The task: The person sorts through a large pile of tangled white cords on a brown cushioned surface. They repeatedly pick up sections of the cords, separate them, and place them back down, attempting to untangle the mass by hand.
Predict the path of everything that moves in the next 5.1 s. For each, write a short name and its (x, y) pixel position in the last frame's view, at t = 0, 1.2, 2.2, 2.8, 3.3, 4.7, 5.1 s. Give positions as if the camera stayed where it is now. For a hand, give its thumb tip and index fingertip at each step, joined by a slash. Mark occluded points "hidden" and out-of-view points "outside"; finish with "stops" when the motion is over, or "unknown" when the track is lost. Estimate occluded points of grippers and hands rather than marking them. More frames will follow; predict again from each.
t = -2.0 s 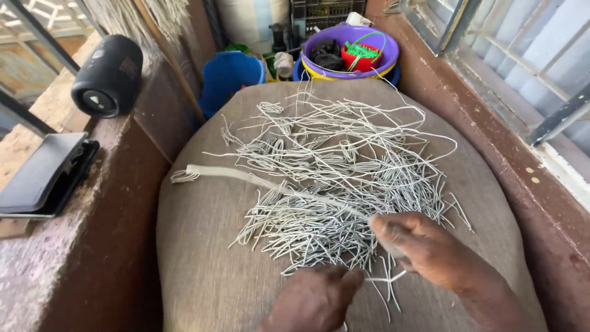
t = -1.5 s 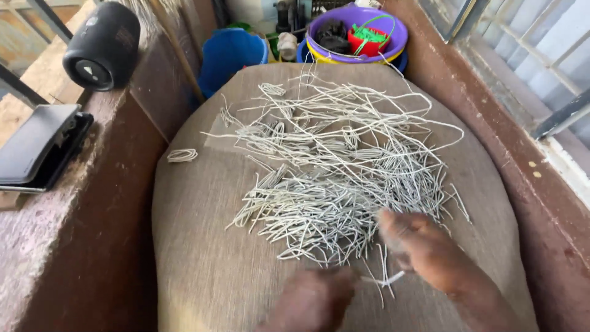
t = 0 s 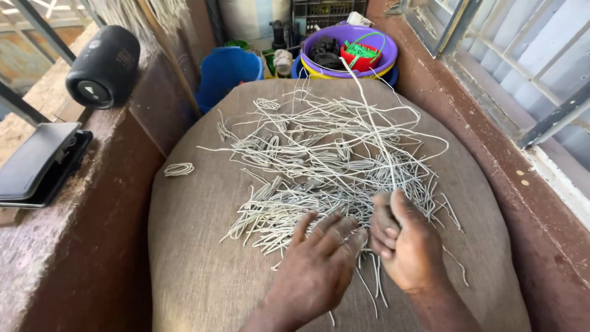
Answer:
white cord strand: (394, 189) (401, 181) (323, 226) (305, 210) (314, 204) (307, 216) (294, 229)
left hand: (350, 256)/(359, 224) (356, 276)/(357, 244) (260, 253)/(275, 243) (238, 221)/(255, 198) (263, 207)/(276, 185) (280, 208)/(290, 183) (261, 206)/(284, 186)
right hand: (399, 192)/(380, 206) (394, 191)/(381, 186) (368, 231)/(352, 223) (351, 219)/(374, 253) (355, 213)/(356, 222) (351, 233)/(342, 235) (329, 236)/(348, 270)

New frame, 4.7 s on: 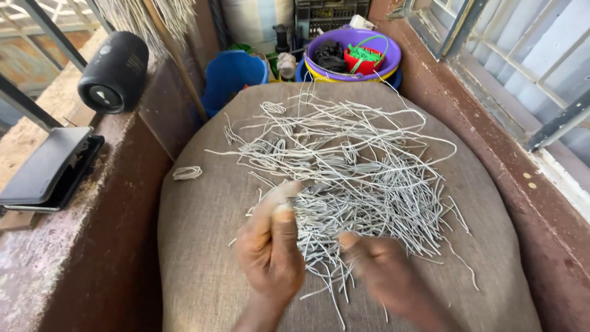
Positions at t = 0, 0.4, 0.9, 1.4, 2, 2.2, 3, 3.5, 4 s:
white cord strand: (318, 224) (306, 238) (371, 229) (357, 228) (363, 257) (367, 270) (354, 234) (342, 242) (339, 243)
left hand: (293, 217)/(302, 193) (274, 215)/(295, 195) (317, 224)/(323, 191) (324, 229)/(326, 222) (343, 259)/(350, 249) (346, 276)/(347, 265) (333, 228)/(328, 234) (313, 219)/(300, 247) (302, 211)/(299, 238)
right hand: (361, 241)/(352, 242) (339, 244)/(359, 278) (373, 232)/(386, 243) (368, 235)/(375, 228) (374, 248)/(388, 264) (379, 264)/(402, 276) (373, 242)/(371, 252) (371, 254)/(358, 256) (363, 257)/(366, 271)

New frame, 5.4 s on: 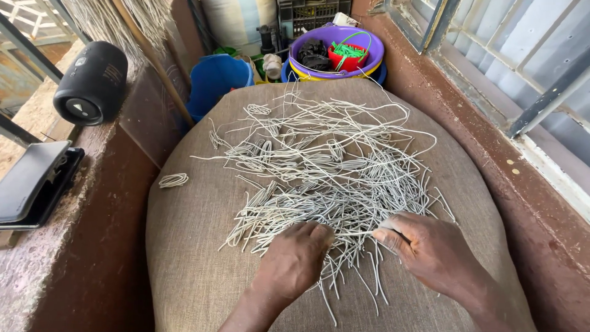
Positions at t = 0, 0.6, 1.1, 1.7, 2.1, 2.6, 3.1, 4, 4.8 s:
white cord strand: (356, 234) (343, 246) (335, 247) (345, 246) (339, 249) (338, 243) (380, 216) (360, 249) (338, 260)
left hand: (326, 237)/(329, 247) (316, 251)/(317, 259) (316, 255)/(328, 243) (319, 254)/(333, 236) (319, 258)/(329, 234) (318, 253)/(327, 232) (297, 228)/(304, 211) (353, 249)/(354, 258) (334, 266)/(327, 275)
right hand: (378, 236)/(384, 239) (358, 242)/(378, 256) (347, 245)/(381, 261) (359, 243)/(392, 262) (353, 247)/(383, 265) (356, 245)/(384, 265) (396, 221)/(388, 216) (371, 241)/(369, 265) (348, 255)/(384, 269)

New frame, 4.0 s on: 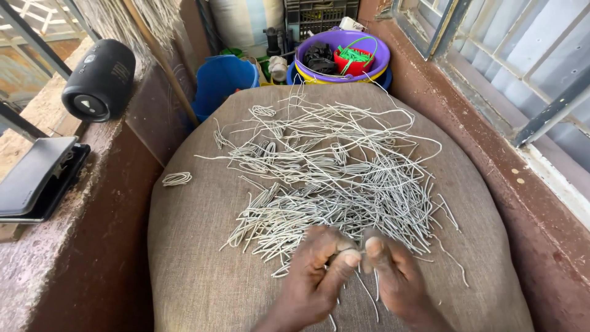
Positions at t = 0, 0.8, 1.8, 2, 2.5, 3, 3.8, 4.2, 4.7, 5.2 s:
white cord strand: (360, 251) (338, 261) (341, 239) (338, 245) (328, 210) hidden hidden hidden hidden hidden
white cord strand: hidden hidden hidden hidden hidden hidden hidden (382, 200) (426, 182) (447, 185)
left hand: (354, 250)/(355, 260) (334, 267)/(327, 276) (340, 236)/(341, 248) (348, 262)/(325, 261) (311, 210)/(304, 209) (307, 201)/(304, 193) (320, 185)/(321, 165) (320, 173)/(313, 176) (310, 174)/(308, 178) (310, 171)/(311, 151)
right hand: (371, 243)/(369, 267) (348, 257)/(384, 271) (348, 245)/(343, 248) (345, 246)/(379, 254) (342, 221)/(340, 224) (344, 237)/(353, 209) (376, 222)/(381, 200) (386, 211)/(384, 201) (465, 188)/(466, 176) (518, 202)/(513, 197)

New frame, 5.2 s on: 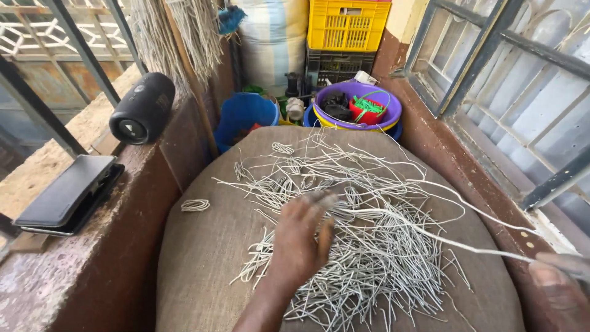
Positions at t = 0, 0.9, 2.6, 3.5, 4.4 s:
white cord strand: (461, 245) (343, 270) (368, 296) (355, 286) (383, 299)
left hand: (334, 219)/(335, 199) (290, 260)/(305, 252) (308, 283)/(321, 263) (308, 264)/(315, 240) (346, 293)/(360, 294)
right hand: (534, 272)/(528, 265) (387, 291)/(379, 316) (382, 304)/(396, 319) (368, 303)/(391, 326) (399, 312)/(395, 288)

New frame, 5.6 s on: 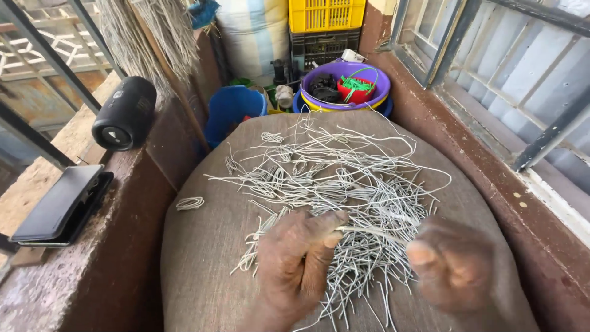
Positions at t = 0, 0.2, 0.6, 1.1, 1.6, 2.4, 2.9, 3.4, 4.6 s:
white cord strand: (378, 233) (365, 228) (343, 240) (368, 254) (352, 228) (323, 233) (319, 258) (356, 242) (345, 268)
left hand: (335, 238)/(341, 220) (322, 222)/(324, 199) (319, 229)/(339, 218) (340, 263)/(353, 234) (325, 234)/(327, 228) (291, 250)/(309, 247) (314, 258)/(324, 271) (311, 248)/(308, 215) (308, 271)/(312, 278)
right hand: (413, 253)/(420, 272) (395, 245)/(407, 266) (358, 248)/(374, 268) (354, 247)/(382, 261) (383, 227)/(370, 218) (355, 231)/(331, 239) (338, 284)/(325, 258) (367, 242)/(364, 233) (373, 268)/(399, 301)

